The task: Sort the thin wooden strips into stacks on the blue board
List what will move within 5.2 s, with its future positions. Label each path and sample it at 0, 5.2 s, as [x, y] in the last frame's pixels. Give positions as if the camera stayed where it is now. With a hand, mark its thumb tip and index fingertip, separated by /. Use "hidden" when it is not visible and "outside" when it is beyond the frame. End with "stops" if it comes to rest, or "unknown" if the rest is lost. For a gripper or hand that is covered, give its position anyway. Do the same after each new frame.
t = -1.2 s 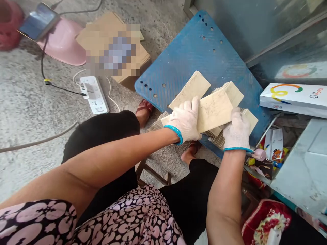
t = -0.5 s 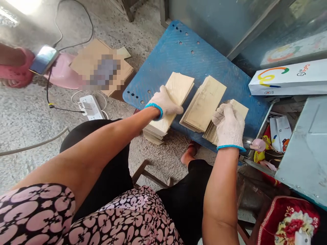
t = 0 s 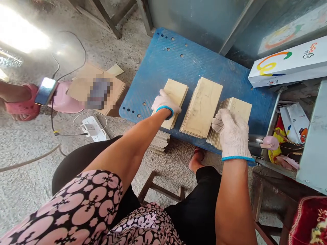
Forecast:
left hand: [181, 112]/[161, 91] [184, 94]/[173, 94]
right hand: [224, 109]/[219, 113] [211, 114]/[209, 117]

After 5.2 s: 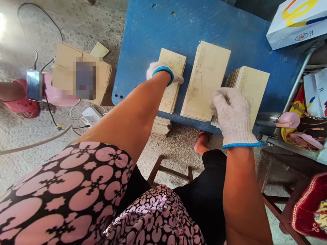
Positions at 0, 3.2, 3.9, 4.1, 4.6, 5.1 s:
thin wooden strip with dark marks: hidden hidden [171, 141] [175, 142] [154, 123] [154, 110]
right hand: [215, 91]/[213, 95] [211, 92]/[208, 102] [209, 94]/[205, 99] [208, 94]/[205, 100] [175, 107]/[185, 98] [148, 131]/[174, 97]

